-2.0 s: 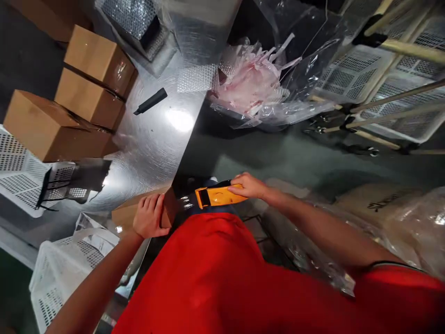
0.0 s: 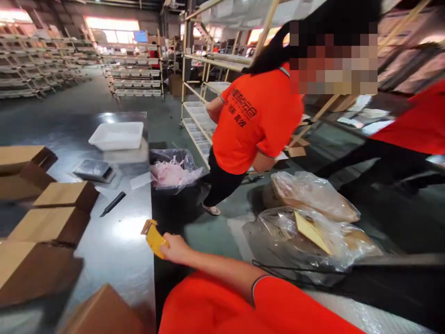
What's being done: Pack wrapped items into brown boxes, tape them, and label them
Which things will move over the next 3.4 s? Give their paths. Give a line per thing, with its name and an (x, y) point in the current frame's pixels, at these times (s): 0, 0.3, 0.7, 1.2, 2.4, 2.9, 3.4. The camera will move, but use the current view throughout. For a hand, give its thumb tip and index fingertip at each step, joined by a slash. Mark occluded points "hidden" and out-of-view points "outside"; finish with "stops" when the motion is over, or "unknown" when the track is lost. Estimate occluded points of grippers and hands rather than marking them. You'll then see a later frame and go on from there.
yellow tape dispenser: (156, 239) (172, 248) (159, 289) (150, 315) (148, 295) stops
taped brown box: hidden (121, 326) (106, 319) (106, 319) (117, 330) (106, 327) (113, 331)
right hand: (162, 246)/(164, 246) (178, 243)/(184, 251) (170, 269)/(179, 276) (157, 290)/(176, 285) (152, 282)/(166, 277) (155, 290)/(167, 285) (153, 297)/(162, 292)

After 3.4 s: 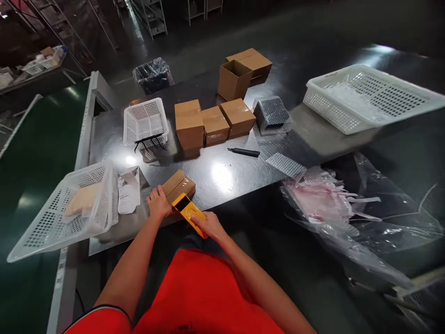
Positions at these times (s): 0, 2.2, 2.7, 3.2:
yellow tape dispenser: (191, 213) (199, 227) (174, 171) (183, 194)
taped brown box: (174, 194) (183, 194) (173, 168) (173, 167)
left hand: (174, 207)/(159, 187) (178, 212)/(170, 183) (165, 175)/(161, 157) (168, 181)/(162, 159)
right hand: (190, 216)/(194, 223) (200, 226)/(203, 236) (174, 166)/(181, 175) (183, 191)/(186, 200)

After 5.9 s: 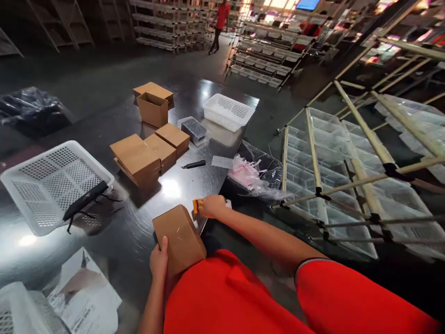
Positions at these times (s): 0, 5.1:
yellow tape dispenser: (207, 206) (205, 184)
taped brown box: (179, 240) (164, 142)
bubble-wrapped black item: (193, 129) (206, 133)
right hand: (200, 209)/(206, 207) (212, 132)/(213, 136)

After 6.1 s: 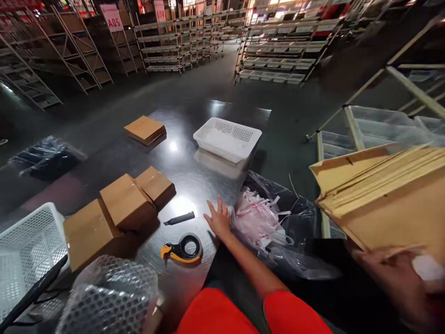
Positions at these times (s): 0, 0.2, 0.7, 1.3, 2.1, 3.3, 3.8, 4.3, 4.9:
open brown box: hidden (145, 314) (140, 331) outside outside hidden hidden outside outside
bubble-wrapped black item: (120, 326) outside outside outside outside outside outside outside outside
right hand: (202, 216)/(203, 207) (219, 221)/(218, 211) (185, 220)/(181, 210) outside outside outside outside outside outside

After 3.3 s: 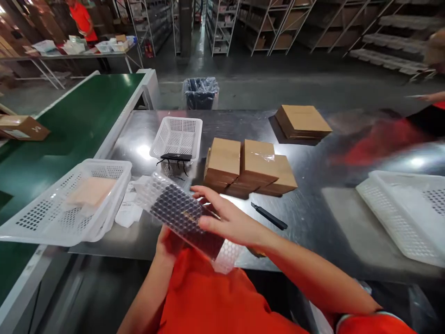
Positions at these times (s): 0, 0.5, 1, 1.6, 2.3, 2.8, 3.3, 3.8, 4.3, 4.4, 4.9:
open brown box: hidden hidden (197, 238) (202, 230) (206, 225) (199, 235) (197, 242) (203, 244) (204, 237) stops
bubble-wrapped black item: (186, 219) (176, 215) (190, 223) (196, 231) (205, 226) (202, 233) (199, 242) (202, 246) (203, 239) stops
black paper gift bag: (176, 158) (176, 158) (176, 158) (176, 158) (176, 158) (176, 158) (176, 158) (176, 158) (169, 154) (167, 157) (185, 195)
right hand: (191, 223)/(188, 188) (197, 236)/(197, 189) (206, 239)/(190, 211) (199, 242)/(185, 225) (208, 240)/(208, 226) (211, 228)/(209, 227) (215, 238)/(211, 238) (197, 201)/(197, 203) (185, 156)/(183, 159) (184, 158)/(181, 159) (264, 189)/(243, 165)

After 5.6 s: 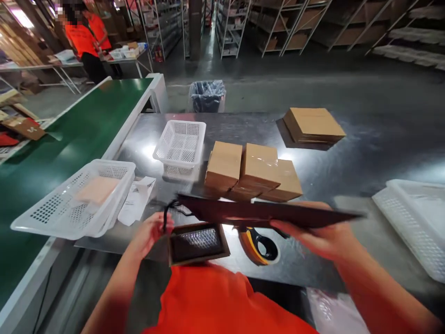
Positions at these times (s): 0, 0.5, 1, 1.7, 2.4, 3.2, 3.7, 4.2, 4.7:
black paper gift bag: (264, 213) (204, 228) (216, 242) (215, 240) (190, 236) (192, 237) (195, 238) (194, 238) (195, 242)
left hand: (169, 219)/(174, 217) (165, 243)/(170, 240) (166, 242)/(171, 240) (181, 234)/(186, 228) (182, 249)/(183, 244) (183, 260)/(185, 257) (179, 243)/(189, 232) (184, 246)/(193, 228) (191, 243)/(207, 233)
right hand: (266, 221)/(256, 214) (228, 228)/(220, 230) (240, 236)/(222, 235) unknown

